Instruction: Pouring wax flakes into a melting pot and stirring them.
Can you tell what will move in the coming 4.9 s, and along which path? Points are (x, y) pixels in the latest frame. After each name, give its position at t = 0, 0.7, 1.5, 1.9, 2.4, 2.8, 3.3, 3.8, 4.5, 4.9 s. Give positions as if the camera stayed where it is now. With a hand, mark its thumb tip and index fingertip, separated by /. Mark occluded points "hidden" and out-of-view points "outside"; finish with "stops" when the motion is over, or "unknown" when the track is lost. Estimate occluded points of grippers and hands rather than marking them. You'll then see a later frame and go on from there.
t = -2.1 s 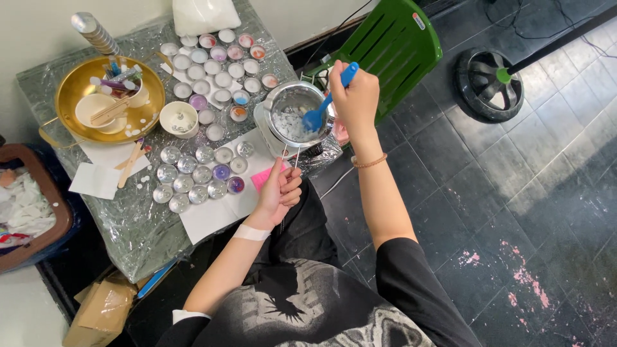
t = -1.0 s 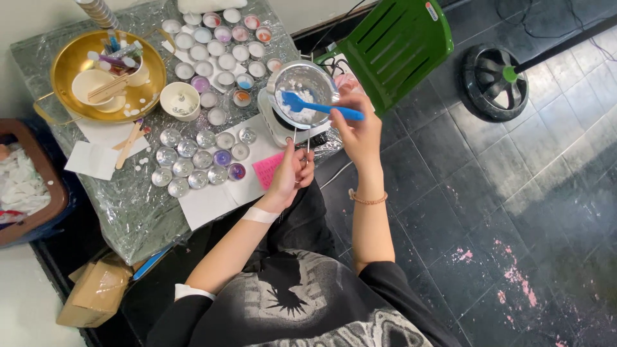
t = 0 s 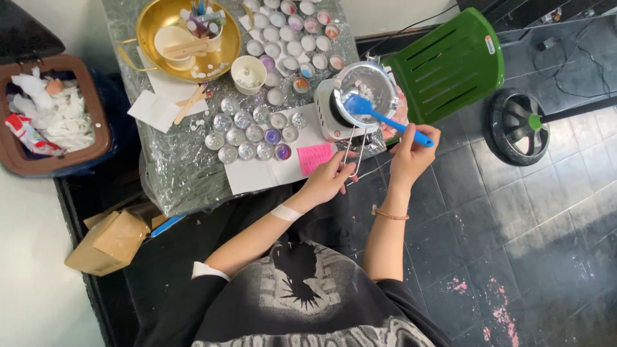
blue silicone spatula: (389, 121) (385, 117) (388, 116) (387, 115) (408, 116) (413, 105) (400, 99) (405, 94) (403, 99) (393, 101)
left hand: (354, 168)/(355, 161) (344, 164)/(352, 166) (341, 166)/(346, 177) (341, 165)/(349, 176) (340, 161)/(345, 174) (341, 163)/(344, 176) (340, 161)/(343, 176) (342, 162)/(345, 176) (335, 143)/(343, 155) (330, 135)/(352, 148)
right hand: (408, 125)/(410, 130) (401, 120)/(403, 126) (405, 124)/(409, 128) (402, 122)/(411, 121) (422, 107)/(421, 118) (428, 97)/(426, 98) (422, 92)/(416, 92) (421, 89)/(415, 89) (413, 97)/(410, 94) (403, 107)/(401, 103)

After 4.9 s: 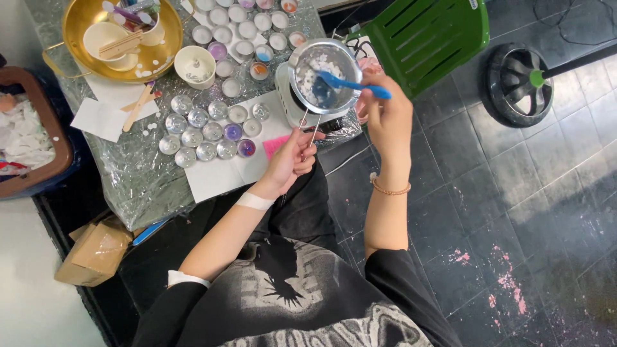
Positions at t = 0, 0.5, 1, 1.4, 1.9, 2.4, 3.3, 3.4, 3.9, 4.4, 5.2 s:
blue silicone spatula: (354, 86) (368, 100) (346, 85) (362, 84) (346, 90) (359, 95) (350, 109) (350, 109) (354, 106) (345, 106) (373, 73)
left hand: (295, 129)/(323, 139) (298, 127)/(316, 143) (296, 127)/(314, 144) (295, 128)/(313, 145) (295, 128)/(313, 146) (296, 130)/(315, 146) (295, 130)/(316, 146) (296, 130)/(316, 146) (294, 137)/(314, 154) stops
right hand: (366, 91)/(362, 87) (383, 105)/(376, 103) (367, 86)/(361, 90) (370, 78)/(364, 84) (367, 79)/(360, 87) (368, 78)/(362, 83) (359, 102)/(354, 109) (359, 101)/(354, 108) (374, 90)/(360, 102) (352, 96)/(345, 105) (377, 57)/(378, 69)

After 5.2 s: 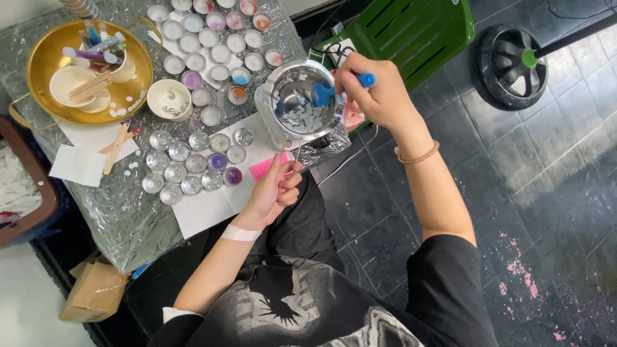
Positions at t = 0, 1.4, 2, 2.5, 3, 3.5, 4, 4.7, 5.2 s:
blue silicone spatula: (340, 89) (339, 109) (333, 111) (301, 118) (295, 130) (330, 109) (336, 130) (323, 119) (328, 127)
left hand: (277, 154)/(297, 173) (276, 152)/(292, 173) (276, 154)/(293, 172) (275, 154)/(292, 173) (276, 155)/(293, 174) (275, 154)/(291, 175) (275, 154)/(290, 176) (275, 154)/(281, 179) (273, 152)/(280, 178)
right hand: (343, 72)/(346, 83) (354, 73)/(340, 101) (348, 98)/(335, 107) (314, 114)/(303, 125) (311, 138)/(301, 143) (348, 101)/(337, 109) (336, 138)/(342, 143) (337, 134)/(339, 131) (329, 154)/(337, 149)

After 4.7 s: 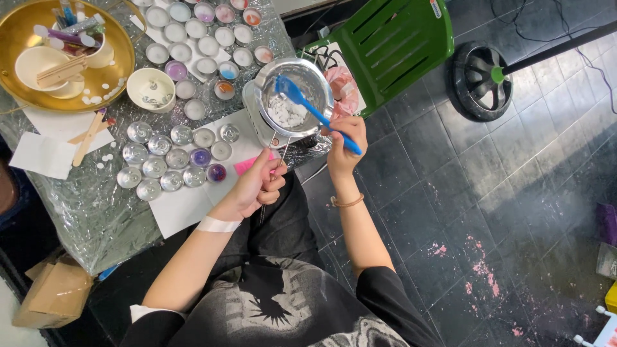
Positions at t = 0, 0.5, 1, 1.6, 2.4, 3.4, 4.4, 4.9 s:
steel melting pot with wire handle: (294, 97) (294, 96) (294, 96) (298, 93) (294, 90) stops
blue silicone spatula: (317, 115) (322, 123) (322, 109) (327, 96) (338, 84) (332, 78) (335, 95) (317, 112)
left hand: (266, 148)/(272, 174) (264, 146)/(270, 173) (265, 144)/(266, 175) (266, 140)/(266, 171) (268, 141)/(275, 169) (267, 134)/(284, 155) stops
right hand: (331, 130)/(332, 127) (321, 150)/(330, 145) (336, 126)/(337, 123) (336, 105)/(339, 99) (343, 91)/(345, 87) (331, 89)/(331, 81) (348, 63)/(339, 89) (340, 92)/(332, 108)

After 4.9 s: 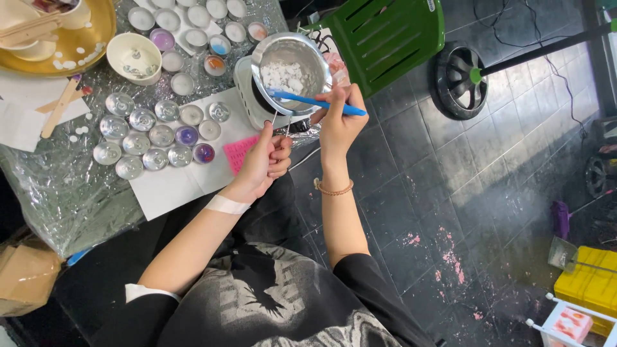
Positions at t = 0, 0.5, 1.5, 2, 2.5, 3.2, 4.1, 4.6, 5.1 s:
blue silicone spatula: (319, 103) (346, 74) (324, 65) (320, 61) (329, 51) (328, 54) (335, 53) stops
right hand: (346, 84)/(334, 101) (368, 44)/(349, 65) (351, 25)/(335, 51) (336, 20)/(324, 47) (344, 9)/(333, 36) (339, 14)/(328, 42) (360, 11)/(341, 41) stops

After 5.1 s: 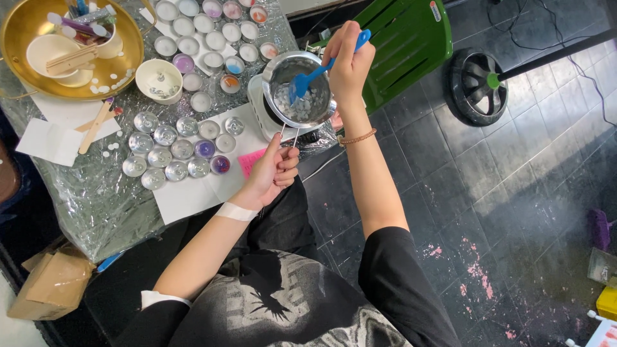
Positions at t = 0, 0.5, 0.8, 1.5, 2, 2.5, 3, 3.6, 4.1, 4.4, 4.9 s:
blue silicone spatula: (329, 66) (322, 69) (323, 66) (321, 66) (327, 65) (320, 69) (329, 66) (330, 72) (327, 85) (343, 83) (331, 74)
right hand: (352, 26)/(334, 53) (342, 27)/(326, 56) (340, 25)/(325, 53) (335, 25)/(323, 52) (346, 25)/(330, 53) (337, 27)/(324, 55) (343, 26)/(331, 54) (330, 39)/(332, 66) (337, 41)/(326, 67) (357, 46)/(346, 70) (350, 39)/(337, 63)

